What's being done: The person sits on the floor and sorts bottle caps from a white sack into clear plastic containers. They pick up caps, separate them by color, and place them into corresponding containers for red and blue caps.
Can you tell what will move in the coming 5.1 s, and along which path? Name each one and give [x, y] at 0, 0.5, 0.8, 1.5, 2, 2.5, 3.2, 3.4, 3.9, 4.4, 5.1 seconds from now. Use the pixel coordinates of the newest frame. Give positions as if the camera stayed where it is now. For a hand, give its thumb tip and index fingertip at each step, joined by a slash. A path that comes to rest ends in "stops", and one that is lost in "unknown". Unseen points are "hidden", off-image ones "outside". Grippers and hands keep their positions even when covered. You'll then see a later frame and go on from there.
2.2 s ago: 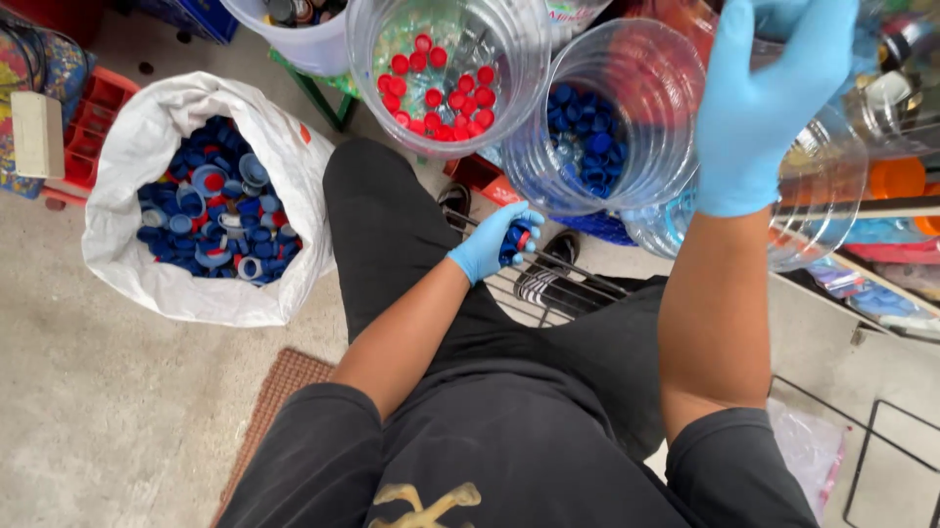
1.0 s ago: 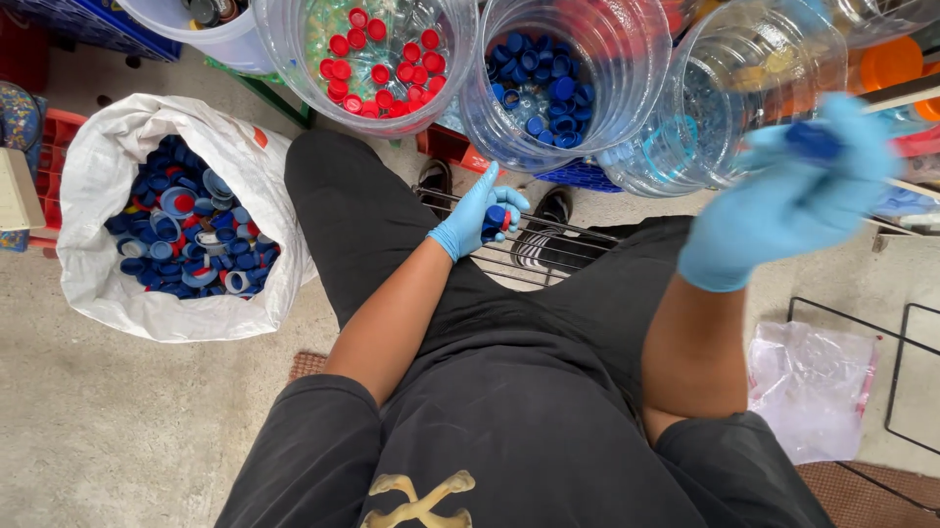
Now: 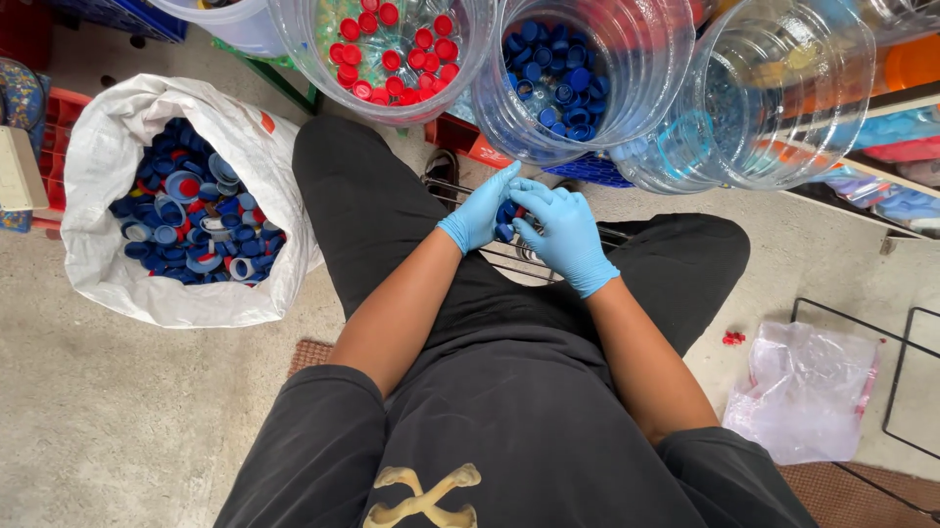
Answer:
red bottle cap: [534, 199] [572, 176] [460, 24] hidden hidden hidden hidden hidden hidden hidden hidden
blue bottle cap: hidden hidden hidden [502, 203] [657, 77] hidden hidden hidden hidden hidden hidden
blue bottle cap: hidden hidden hidden hidden hidden hidden [687, 197] [694, 102] hidden hidden hidden
left hand: [517, 164]/[534, 193] [522, 174]/[536, 204] [514, 169]/[534, 204] [509, 177]/[525, 193] [508, 162]/[526, 188] [517, 168]/[547, 193] [526, 169]/[552, 193] [522, 167]/[552, 194] [515, 157]/[548, 181] [515, 161]/[547, 182] [524, 187]/[543, 199]
right hand: [517, 224]/[509, 194] [561, 198]/[570, 157] [500, 64]/[506, 46] [497, 235]/[495, 210] [628, 116]/[735, 46] [516, 216]/[515, 193] [643, 192]/[680, 165] [684, 122]/[731, 87] [523, 216]/[519, 195] [538, 189]/[543, 154] [678, 132]/[678, 107]

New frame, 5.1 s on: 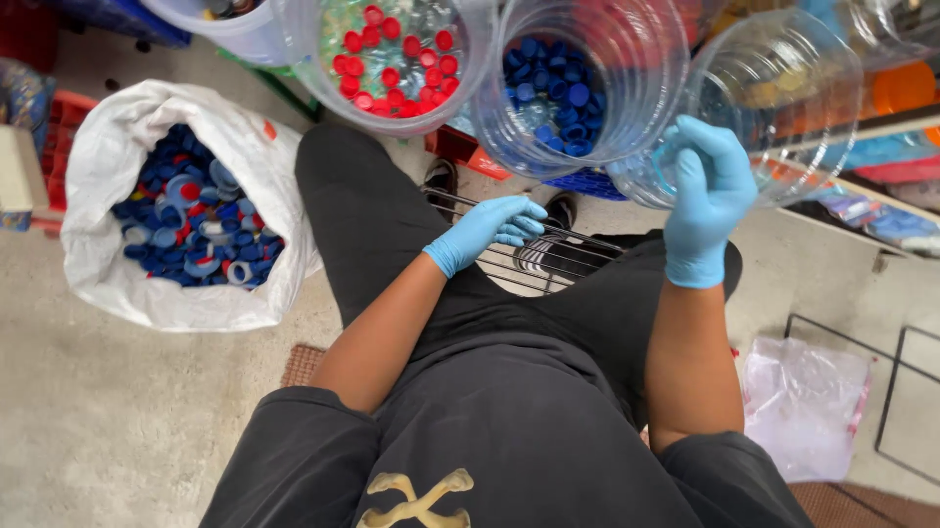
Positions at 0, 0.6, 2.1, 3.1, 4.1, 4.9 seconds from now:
handful of mixed bottle caps: hidden hidden [209, 200] [183, 215] [192, 220] [187, 223]
left hand: [525, 199]/[542, 212] [269, 233]/[265, 220] [232, 197]/[221, 191] [207, 214]/[192, 206] [208, 213]/[193, 203] [143, 207]/[172, 203]
right hand: [676, 151]/[676, 126] [515, 241]/[520, 218] [512, 248]/[512, 216] [530, 250]/[531, 223] [533, 251]/[534, 224] [539, 245]/[542, 217]

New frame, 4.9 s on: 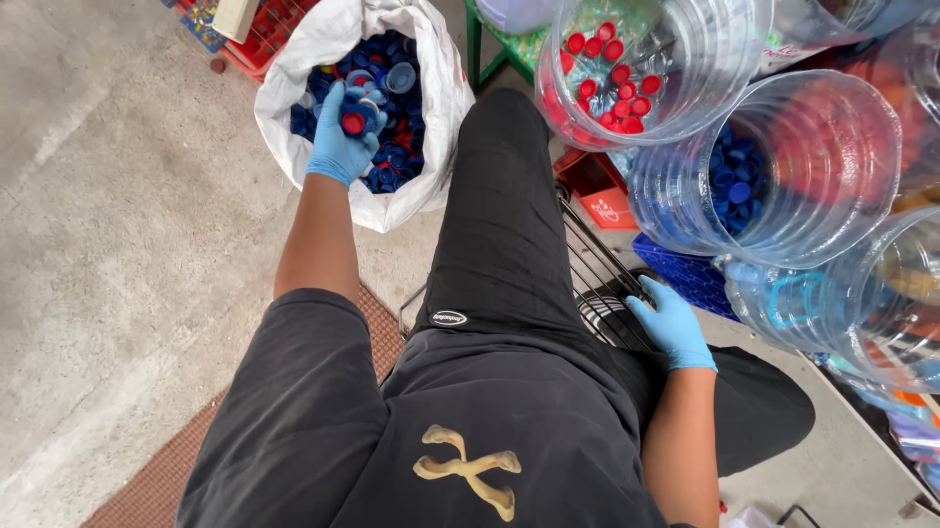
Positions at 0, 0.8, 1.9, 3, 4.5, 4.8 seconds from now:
handful of mixed bottle caps: [360, 114] [356, 120] [358, 131] [351, 129] [612, 261] [614, 260]
large dark blue cap: hidden hidden hidden hidden [631, 262] outside
left hand: [339, 83]/[359, 92] [347, 94]/[355, 103] [363, 123]/[357, 106] [334, 92]/[344, 115] [625, 208]/[616, 241] [634, 206]/[630, 248]
right hand: [629, 299]/[641, 276] [624, 301]/[634, 279] [623, 299]/[634, 280] [622, 301]/[632, 280] [627, 267]/[647, 239] outside

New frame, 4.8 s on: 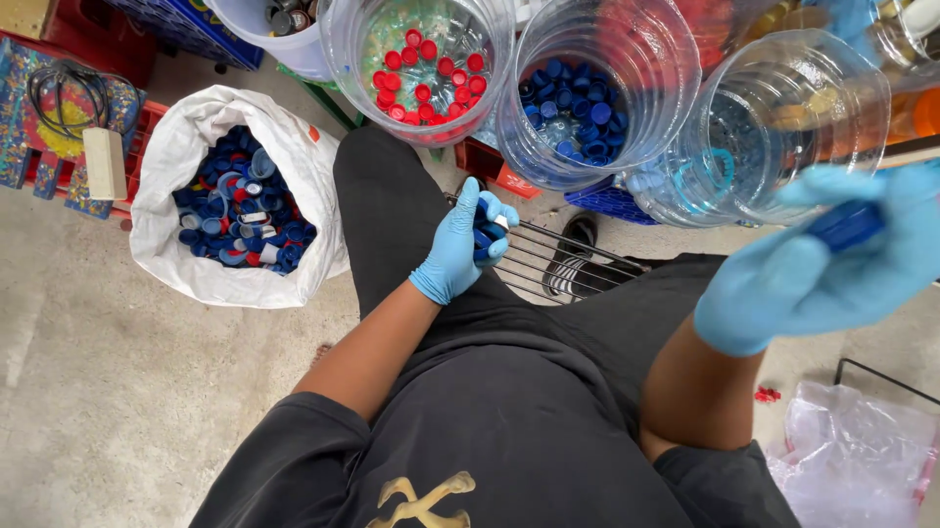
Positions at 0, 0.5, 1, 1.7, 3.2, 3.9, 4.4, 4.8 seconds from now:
handful of mixed bottle caps: [488, 233] [524, 232] [529, 242] [519, 254] [496, 223] hidden hidden [532, 233]
large dark blue cap: hidden [531, 209] [778, 221] hidden hidden hidden hidden hidden
white bottle cap: [501, 221] [526, 227] [553, 234] [547, 237] hidden hidden hidden hidden
orange bottle cap: hidden hidden hidden [544, 247] [510, 197] [532, 242] [640, 196] hidden
left hand: [478, 179]/[496, 216] [526, 174]/[540, 228] [557, 215]/[550, 231] [548, 240]/[578, 205] [514, 214]/[532, 176] [525, 262]/[547, 179] [562, 262]/[582, 205] [551, 248]/[568, 215]
right hand: [743, 215]/[846, 155] [558, 218]/[558, 187] [786, 187]/[750, 176] [551, 250]/[543, 213] [612, 37]/[648, 69] [543, 260]/[531, 226] [632, 208]/[638, 185] outside

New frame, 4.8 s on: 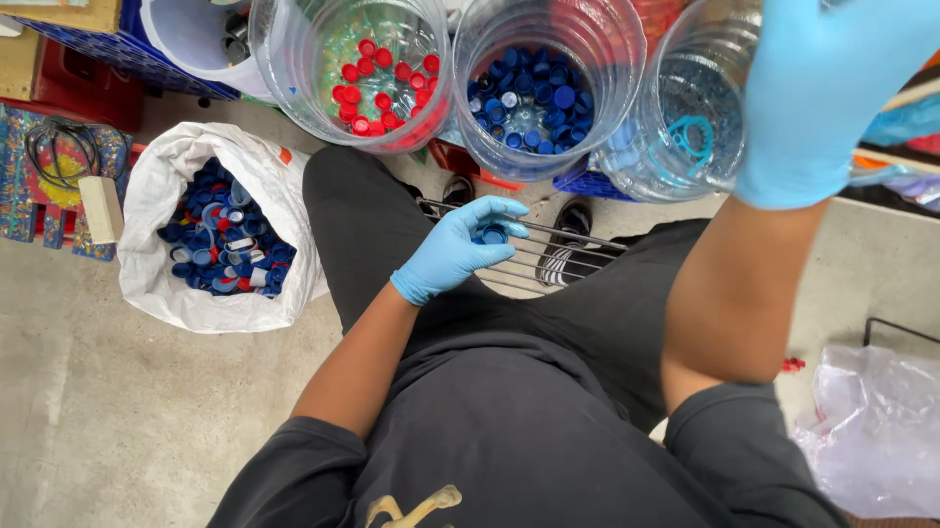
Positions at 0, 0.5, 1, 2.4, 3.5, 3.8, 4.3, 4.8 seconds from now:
handful of mixed bottle caps: [492, 235] [487, 231] [476, 249] hidden hidden hidden hidden [438, 218]
small blue bottle cap: hidden hidden [475, 243] [502, 217] [489, 212] [464, 206] [469, 191] [539, 61]
small white cap liner: hidden hidden hidden [510, 216] [606, 202] hidden hidden hidden
left hand: [514, 247]/[526, 212] [500, 250]/[517, 163] [487, 191]/[514, 179] [513, 223]/[521, 205] [497, 223]/[500, 207] [472, 221]/[478, 210] [460, 185]/[484, 184] [424, 163]/[465, 167]
right hand: outside [518, 225]/[477, 209] [566, 214]/[565, 186] [500, 230]/[507, 231] [566, 209]/[593, 197] outside [461, 212]/[452, 167] [547, 126]/[577, 54]

